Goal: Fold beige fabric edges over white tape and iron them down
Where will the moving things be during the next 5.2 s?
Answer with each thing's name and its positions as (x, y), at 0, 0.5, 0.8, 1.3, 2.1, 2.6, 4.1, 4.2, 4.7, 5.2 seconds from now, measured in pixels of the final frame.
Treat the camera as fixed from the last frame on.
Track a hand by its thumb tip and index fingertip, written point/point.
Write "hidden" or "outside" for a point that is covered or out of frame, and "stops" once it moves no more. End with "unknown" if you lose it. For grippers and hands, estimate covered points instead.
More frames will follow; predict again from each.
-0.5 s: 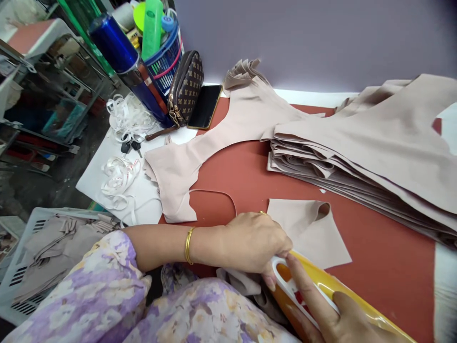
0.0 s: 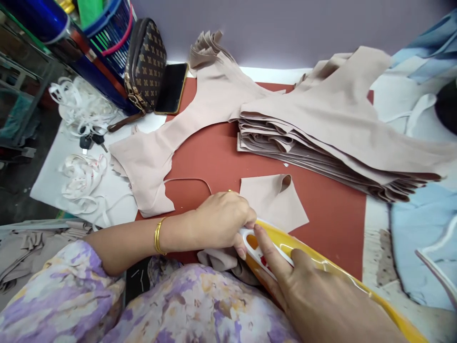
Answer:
yellow and white iron: (314, 274) (321, 280) (321, 276) (321, 273) (440, 335) outside stops
beige fabric piece: (270, 205) (272, 205) (272, 203) (271, 201) (261, 230) (259, 220) hidden hidden hidden hidden
beige fabric piece: (163, 143) (163, 143) (163, 143) (163, 143) (163, 143) (163, 143) (159, 150) (156, 154) (196, 175) (266, 225)
left hand: (249, 249)/(244, 232) (246, 254)/(245, 231) (245, 251)/(245, 230) (244, 247)/(242, 225) (234, 226)/(239, 215) (240, 229)/(242, 222) (155, 154)/(156, 151) (151, 158)/(154, 160) (150, 277)/(158, 295) (199, 283)/(198, 276)
right hand: (290, 270)/(254, 234) (296, 275)/(250, 234) (297, 273)/(256, 229) (291, 267)/(252, 223) unknown

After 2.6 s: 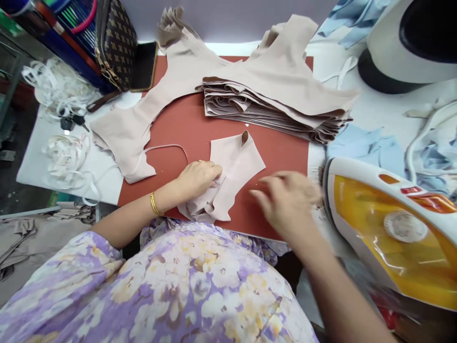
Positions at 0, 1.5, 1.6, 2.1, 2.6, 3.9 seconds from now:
beige fabric piece: (144, 112) (137, 123) (135, 126) (159, 122) (229, 171) (233, 152)
left hand: (214, 183)/(215, 178) (135, 127)/(136, 125) (132, 130)/(135, 134) (130, 198)/(135, 203) (177, 220)/(177, 216) (188, 200)/(182, 191)
right hand: (247, 190)/(252, 184) (326, 131)/(310, 122) (281, 149)/(269, 146) (178, 93)/(163, 121) (260, 164)/(266, 152) (282, 143)/(296, 132)

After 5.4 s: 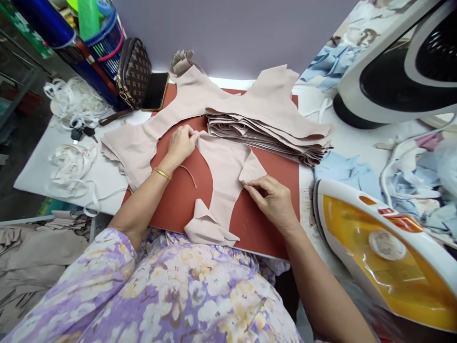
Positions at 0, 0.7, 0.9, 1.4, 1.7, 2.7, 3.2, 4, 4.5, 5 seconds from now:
yellow and white iron: (382, 248) (382, 248) (382, 248) (382, 248) (382, 248) (382, 248) (382, 248) (337, 250) (301, 244) (290, 235)
beige fabric piece: (225, 181) (223, 192) (220, 196) (219, 197) (219, 194) (224, 190) (225, 187) (226, 184) (222, 193) (222, 193)
long white tape strip: (187, 170) (163, 169) (163, 170) (161, 168) (159, 166) (244, 203) (186, 189) (186, 190) (174, 194) (164, 204)
left hand: (196, 136)/(195, 137) (195, 170)/(199, 170) (195, 174)/(200, 175) (194, 180)/(192, 181) (191, 178)/(188, 180) (247, 208)/(238, 204) (246, 201)/(241, 203) (239, 203)/(237, 207) (223, 197)/(222, 200) (219, 201)/(217, 204)
right hand: (249, 187)/(246, 187) (236, 199)/(234, 196) (221, 183)/(228, 182) (223, 186)/(224, 193) (215, 216)/(213, 215) (277, 217)/(276, 214) (289, 212)/(287, 206) (342, 262)/(332, 220) (324, 261)/(281, 224) (327, 249)/(275, 217)

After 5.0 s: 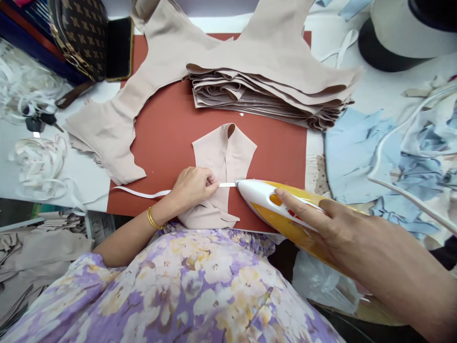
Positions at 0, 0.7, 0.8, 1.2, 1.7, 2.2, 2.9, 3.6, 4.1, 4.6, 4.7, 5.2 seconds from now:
yellow and white iron: (296, 219) (289, 232) (287, 235) (277, 233) (275, 228) (269, 224) (244, 225) (227, 217) (299, 209) (383, 199) stops
beige fabric piece: (221, 173) (221, 173) (221, 173) (221, 173) (221, 173) (221, 173) (221, 173) (221, 173) (220, 176) (217, 175) (216, 174) (215, 167)
long white tape strip: (154, 194) (139, 197) (136, 198) (132, 198) (131, 199) (129, 197) (117, 190) (128, 155) stops
left hand: (213, 183)/(212, 187) (210, 186)/(212, 191) (205, 190)/(206, 194) (199, 193)/(203, 196) (197, 193)/(199, 198) (189, 187)/(192, 190) (183, 187)/(184, 190) (161, 150)/(156, 131) (209, 171)/(217, 166) (202, 176)/(207, 174) stops
right hand: (336, 224)/(277, 194) (304, 238)/(273, 202) (304, 245)/(274, 207) (306, 247)/(258, 208) (304, 237)/(247, 210) (287, 232)/(241, 207) (256, 231)/(215, 198) (241, 215)/(210, 186) unknown

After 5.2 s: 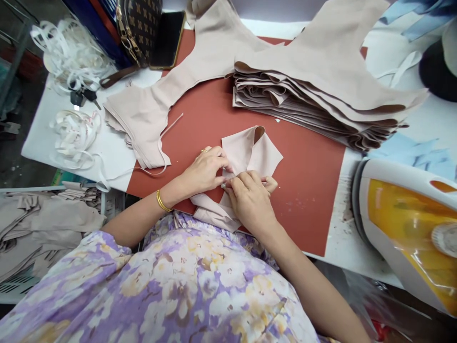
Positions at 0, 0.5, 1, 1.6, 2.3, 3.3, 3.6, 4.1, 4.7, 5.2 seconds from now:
beige fabric piece: (241, 167) (248, 175) (249, 177) (250, 178) (245, 186) (268, 202) (275, 199) (262, 200) (256, 189) (251, 195)
left hand: (226, 176)/(231, 172) (230, 178)/(243, 180) (230, 181)/(246, 178) (229, 166)/(241, 166) (209, 206)/(219, 205) (273, 228)/(268, 191) (299, 240)/(278, 210) (263, 220)/(276, 185) (259, 202)/(257, 200) (272, 250)/(239, 256)
right hand: (228, 184)/(230, 189) (248, 198)/(247, 200) (265, 220)/(263, 222) (307, 259)/(304, 254) (256, 219)/(250, 201) (256, 226)/(257, 225) (268, 206)/(267, 189) (249, 220)/(236, 223) (261, 231)/(255, 218) (251, 188)/(242, 185)

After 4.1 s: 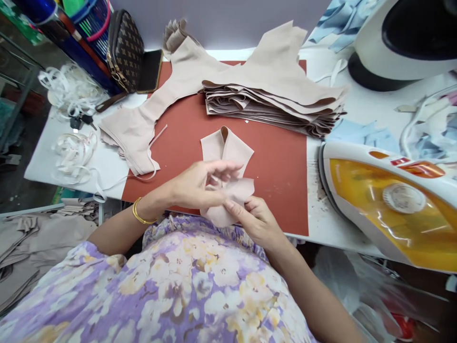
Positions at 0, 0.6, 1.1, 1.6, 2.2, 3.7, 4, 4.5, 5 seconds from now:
beige fabric piece: (227, 179) (226, 175) (223, 182) (222, 181) (223, 177) (226, 170) stops
left hand: (234, 199)/(244, 170) (232, 186)/(232, 187) (241, 220)/(221, 235) (240, 240)/(229, 236) (226, 223)/(220, 224) (228, 184)/(225, 190) (228, 184)/(225, 189) (229, 185)/(226, 190) (224, 188)/(221, 194)
right hand: (224, 202)/(217, 209) (240, 214)/(235, 204) (231, 180)/(224, 179) (230, 181)/(223, 180) (228, 172)/(226, 159) (253, 201)/(243, 198) (250, 200)/(240, 195) (245, 198)/(236, 188) (238, 189)/(238, 189)

